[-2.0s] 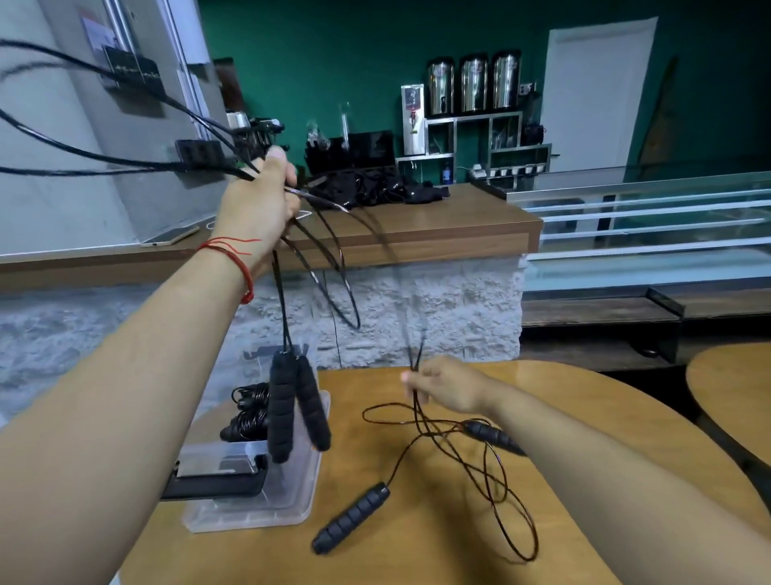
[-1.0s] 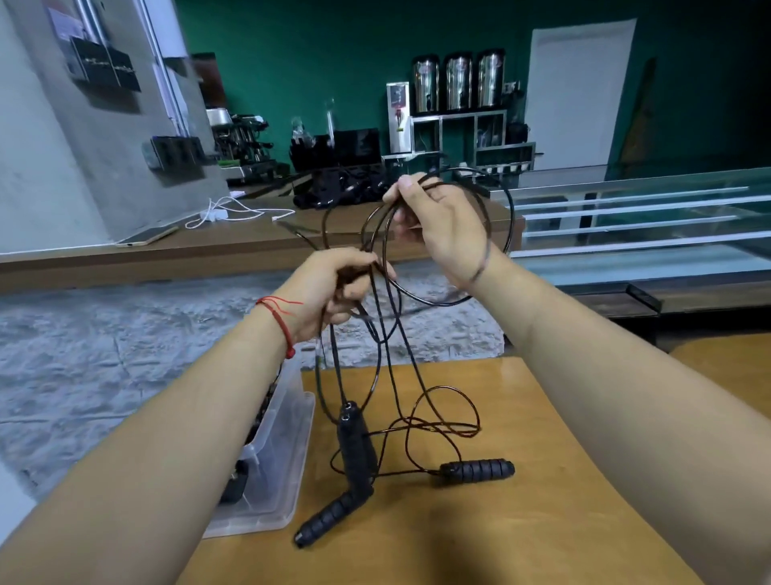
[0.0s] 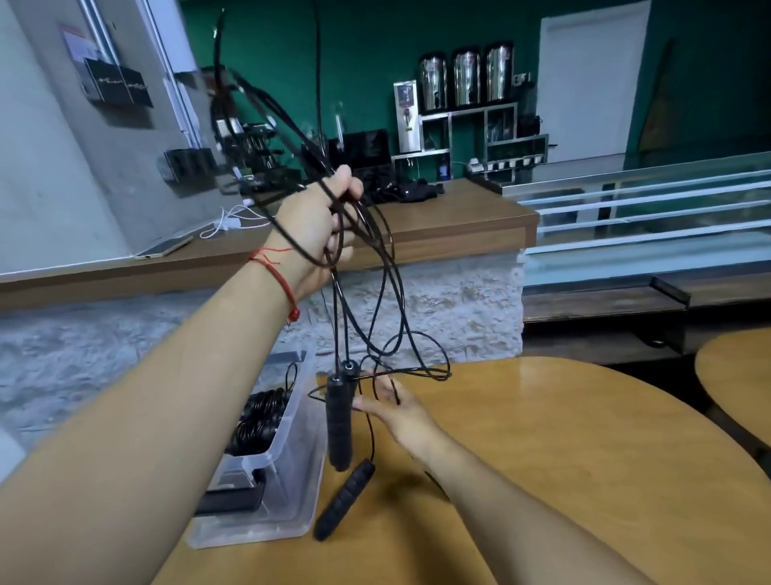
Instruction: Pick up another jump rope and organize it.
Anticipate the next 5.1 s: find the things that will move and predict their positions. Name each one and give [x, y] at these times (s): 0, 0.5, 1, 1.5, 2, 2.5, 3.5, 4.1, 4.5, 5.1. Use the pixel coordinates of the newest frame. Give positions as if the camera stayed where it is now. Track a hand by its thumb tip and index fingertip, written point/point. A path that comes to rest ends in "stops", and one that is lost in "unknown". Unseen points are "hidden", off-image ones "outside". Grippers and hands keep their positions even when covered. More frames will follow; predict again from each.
black jump rope with foam handles: [335, 277] [319, 321] [359, 376] [402, 412] [403, 427] stops
black jump rope with foam handles: [383, 386] [414, 408] [476, 417] [470, 416] [471, 404] [490, 436] [429, 477] [474, 465] [461, 469] [446, 488]
left hand: [347, 171]/[354, 196] [305, 219]/[317, 238] [363, 316]/[367, 335] [390, 351]/[383, 359] [367, 342]/[382, 337] [358, 381]/[357, 363] [426, 368]/[448, 378] [461, 462]/[476, 445] [439, 428]/[445, 427] [407, 444]/[431, 454]
right hand: [347, 400]/[364, 376] [441, 358]/[441, 382] [495, 358]/[492, 367] [471, 355]/[478, 372] [489, 340]/[496, 356] [507, 311]/[498, 330] [457, 496]/[469, 492] [493, 462]/[482, 483] [475, 484]/[486, 519] [478, 485]/[470, 519]

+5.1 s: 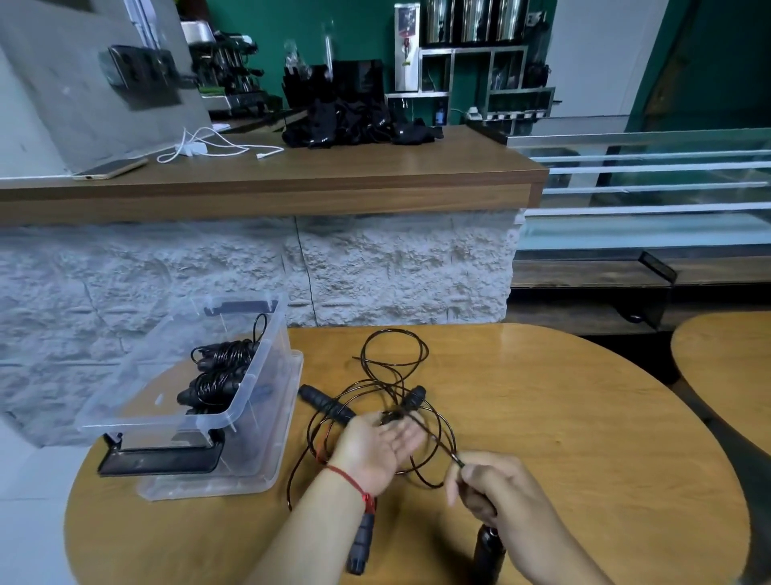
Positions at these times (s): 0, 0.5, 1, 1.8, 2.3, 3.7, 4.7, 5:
black jump rope with foam handles: [422, 464] [391, 457] [390, 401] [407, 423] [403, 425] [371, 401] [388, 408] [383, 416]
left hand: [382, 412]/[407, 422] [369, 367]/[376, 365] [337, 324]/[342, 344] [391, 390]/[391, 398] [366, 393]/[361, 398] [349, 320]/[367, 349] [252, 236]/[289, 252] [286, 242]/[321, 267]
right hand: [462, 474]/[449, 507] [411, 457]/[403, 484] [372, 397]/[371, 397] [402, 343]/[382, 363] [415, 333]/[402, 353] [380, 391]/[390, 396] [425, 392]/[439, 394] [394, 383]/[405, 375]

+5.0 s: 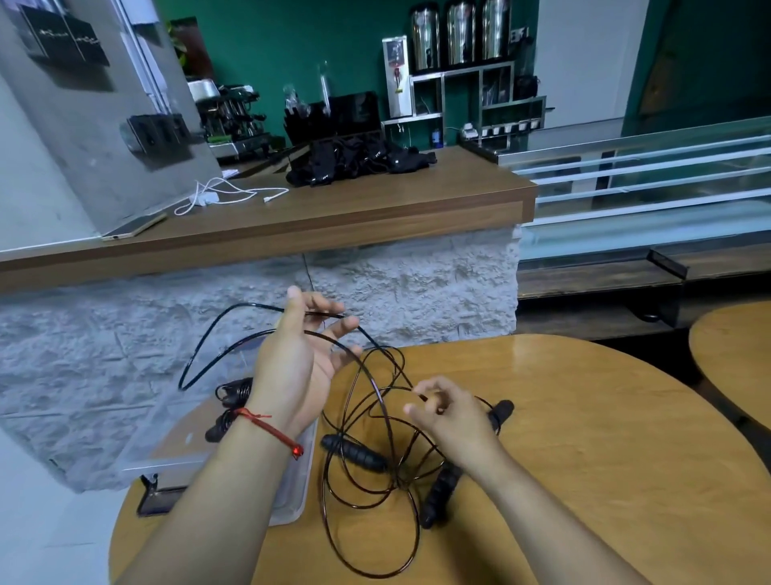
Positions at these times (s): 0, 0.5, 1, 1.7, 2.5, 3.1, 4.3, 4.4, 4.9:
black jump rope with foam handles: [398, 440] [393, 437] [402, 448] [391, 420] [423, 452] [429, 454] [409, 445] [419, 446] [432, 447]
left hand: [295, 287]/[327, 306] [199, 264]/[244, 289] [394, 359]/[375, 400] [260, 237]/[283, 263] [416, 418]/[420, 398] [359, 325]/[366, 333] [389, 387]/[405, 403] [409, 393]/[419, 405] [413, 380]/[419, 403]
right hand: [407, 406]/[417, 398] [414, 407]/[428, 434] [392, 389]/[398, 414] [422, 434]/[436, 448] [426, 422]/[436, 425] [436, 445]/[447, 450] [417, 406]/[434, 428] [417, 416]/[424, 427] [415, 428]/[423, 439]

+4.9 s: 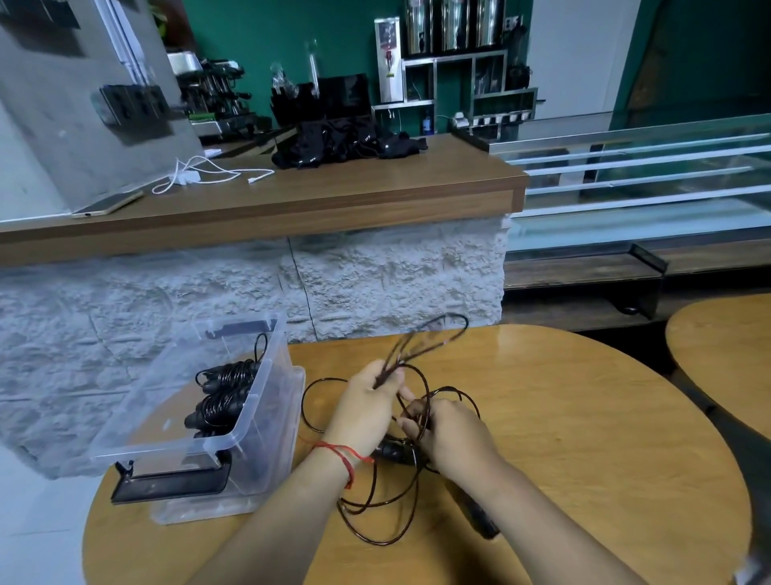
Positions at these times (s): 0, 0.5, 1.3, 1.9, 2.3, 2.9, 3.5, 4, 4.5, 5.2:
black jump rope with foam handles: [392, 446] [392, 446] [381, 454] [383, 445] [373, 438] [355, 455] [341, 445] [309, 438] [288, 435] [358, 464]
black jump rope with foam handles: [416, 434] [400, 412] [412, 442] [410, 439] [405, 438] [387, 468] [383, 476] [375, 479] [372, 480] [393, 487]
left hand: [398, 368]/[404, 391] [238, 233]/[253, 252] [390, 386]/[404, 406] [395, 372]/[410, 386] [371, 358]/[387, 373] [361, 370]/[376, 393] [345, 390]/[330, 440] [299, 395]/[292, 430] [266, 379]/[255, 426] [378, 450]/[376, 449]
right hand: [399, 416]/[406, 427] [429, 422]/[431, 415] [416, 401]/[429, 415] [402, 419]/[416, 416] [393, 416]/[409, 388] [386, 434]/[393, 412] [392, 433]/[404, 445] [394, 426]/[405, 441] [397, 433]/[410, 437] [390, 435]/[397, 445]

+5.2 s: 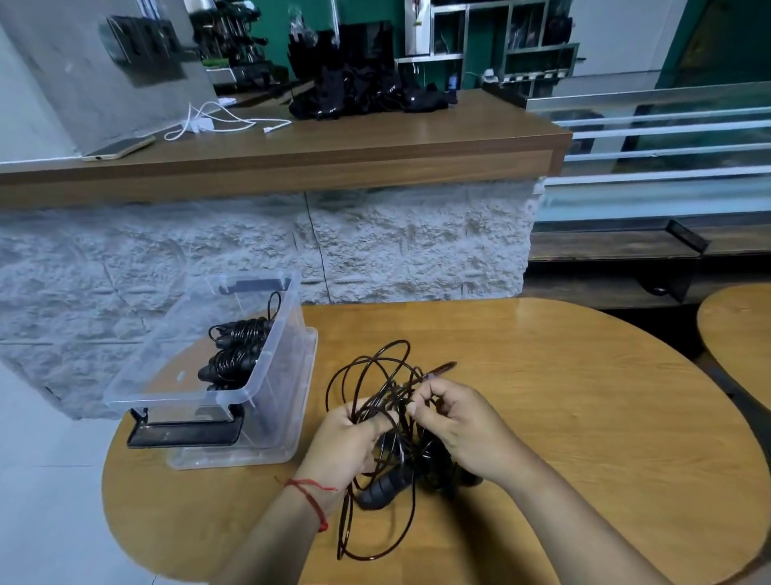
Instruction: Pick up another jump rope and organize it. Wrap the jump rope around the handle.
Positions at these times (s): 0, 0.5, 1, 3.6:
black jump rope with foam handles: [373, 428] [364, 400] [370, 350] [369, 367]
black jump rope with foam handles: [407, 452] [403, 421] [406, 365] [407, 370]
left hand: [394, 415]/[391, 414] [376, 389]/[374, 400] [385, 340]/[383, 349] [379, 353]/[386, 360]
right hand: [407, 401]/[414, 412] [439, 392]/[446, 380] [430, 346]/[427, 332] [423, 364]/[429, 344]

